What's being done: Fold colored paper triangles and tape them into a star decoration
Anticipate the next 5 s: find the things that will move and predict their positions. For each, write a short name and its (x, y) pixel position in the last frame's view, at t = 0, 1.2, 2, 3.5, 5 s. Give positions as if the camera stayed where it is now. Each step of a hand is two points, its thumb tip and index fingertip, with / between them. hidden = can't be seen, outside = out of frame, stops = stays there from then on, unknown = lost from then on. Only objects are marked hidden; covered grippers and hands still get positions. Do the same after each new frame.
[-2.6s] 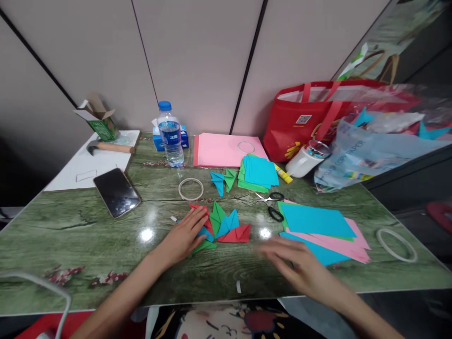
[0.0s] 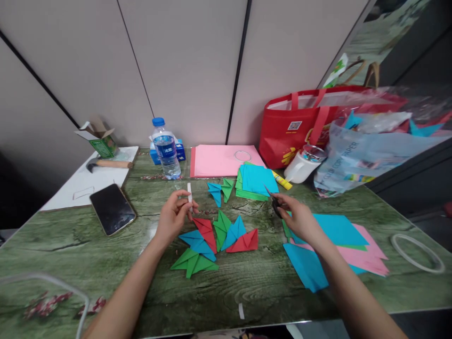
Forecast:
thin white tape roll: (189, 197) (192, 196) (199, 190) stops
black-handled scissors: (275, 202) (255, 204) (280, 216) stops
left hand: (194, 203)/(189, 196) (195, 212)/(202, 203) (195, 203)/(203, 201) (196, 228)/(203, 224) (196, 230)/(200, 230)
right hand: (277, 208)/(269, 196) (257, 209)/(251, 201) (214, 211)/(209, 202) (214, 235)/(213, 219) (214, 228)/(209, 221)

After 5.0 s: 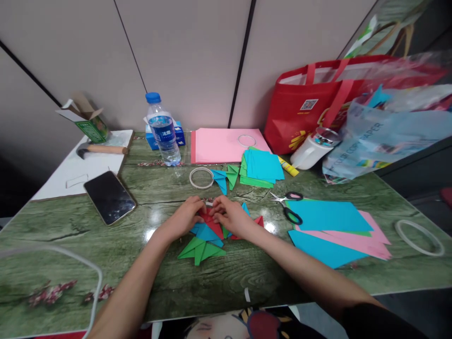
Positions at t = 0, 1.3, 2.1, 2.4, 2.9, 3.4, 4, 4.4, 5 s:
small piece of white tape: (209, 203) (211, 205) (210, 218) (211, 218) (211, 218) (211, 218) (211, 218) (211, 218) hidden
right hand: (217, 216)/(212, 209) (216, 217)/(214, 209) (214, 215)/(215, 221) (216, 215)/(216, 222) (214, 216)/(215, 220) (213, 216)/(215, 212) (211, 217)/(213, 218) (218, 211)/(216, 216) (209, 219)/(210, 218)

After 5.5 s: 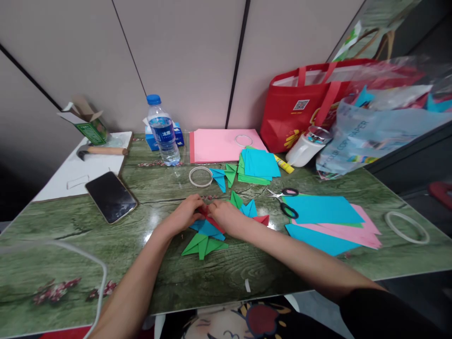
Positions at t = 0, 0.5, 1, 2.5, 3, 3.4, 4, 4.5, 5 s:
green folded paper triangle: (236, 201) (236, 201) (236, 201) (231, 212) (231, 212) (230, 212) (226, 212) stops
blue folded paper triangle: (249, 209) (249, 209) (249, 209) (245, 222) (245, 222) (240, 225) stops
left hand: (201, 217)/(204, 216) (201, 217)/(204, 216) (201, 217)/(205, 216) (204, 206)/(210, 210) (205, 206)/(210, 211) (206, 207)/(210, 211) (209, 209)/(210, 213) (209, 209)/(212, 214) (212, 211)/(215, 215)
right hand: (210, 215)/(210, 213) (209, 216)/(208, 212) (225, 207)/(225, 209) (236, 216)/(240, 203) (245, 217)/(244, 206) (232, 209)/(235, 206) (223, 212)/(227, 205) stops

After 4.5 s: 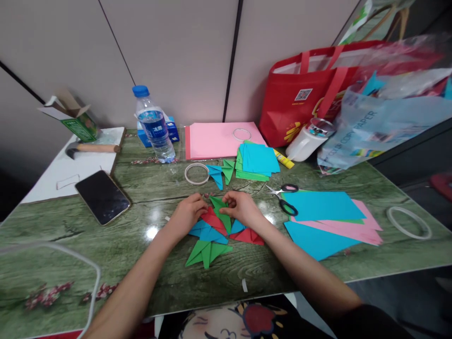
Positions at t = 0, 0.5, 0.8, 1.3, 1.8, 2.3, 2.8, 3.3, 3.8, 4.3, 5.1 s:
blue folded paper triangle: (237, 226) (237, 226) (237, 226) (237, 226) (237, 226) (237, 226) (237, 226) (237, 226) (237, 226) (237, 226) (251, 218)
left hand: (205, 209)/(208, 213) (208, 211)/(212, 214) (207, 211)/(209, 215) (207, 211)/(210, 215) (207, 211)/(210, 215) (209, 212)/(211, 215) (209, 213)/(211, 215) (212, 212)/(210, 214) (214, 215)/(211, 214) (214, 216)/(210, 213) (214, 211)/(222, 197)
right hand: (221, 213)/(224, 206) (220, 210)/(224, 206) (219, 212)/(225, 207) (218, 213)/(225, 208) (215, 212)/(226, 208) (218, 216)/(227, 211) (220, 218)/(226, 212) (220, 218)/(226, 212) (220, 221)/(226, 212) (223, 218)/(227, 206) (253, 224)/(252, 209)

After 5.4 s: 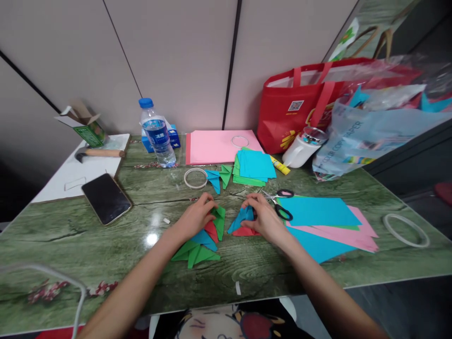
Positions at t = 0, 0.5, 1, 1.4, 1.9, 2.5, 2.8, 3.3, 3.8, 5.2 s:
blue folded paper triangle: (242, 218) (237, 214) (229, 218) (230, 218) (230, 220) stops
left hand: (212, 217)/(218, 210) (213, 216)/(215, 215) (212, 216)/(215, 212) (213, 215)/(216, 214) (214, 215)/(220, 212) (214, 215)/(222, 214) (213, 215)/(222, 215) (213, 216)/(223, 216) stops
right hand: (244, 224)/(242, 210) (237, 220)/(239, 199) (230, 213)/(225, 196) (228, 217)/(226, 201) (228, 219)/(230, 214) (228, 220)/(230, 215) (228, 220)/(229, 215) (228, 219)/(230, 216) (229, 219)/(231, 216) (228, 214)/(231, 214)

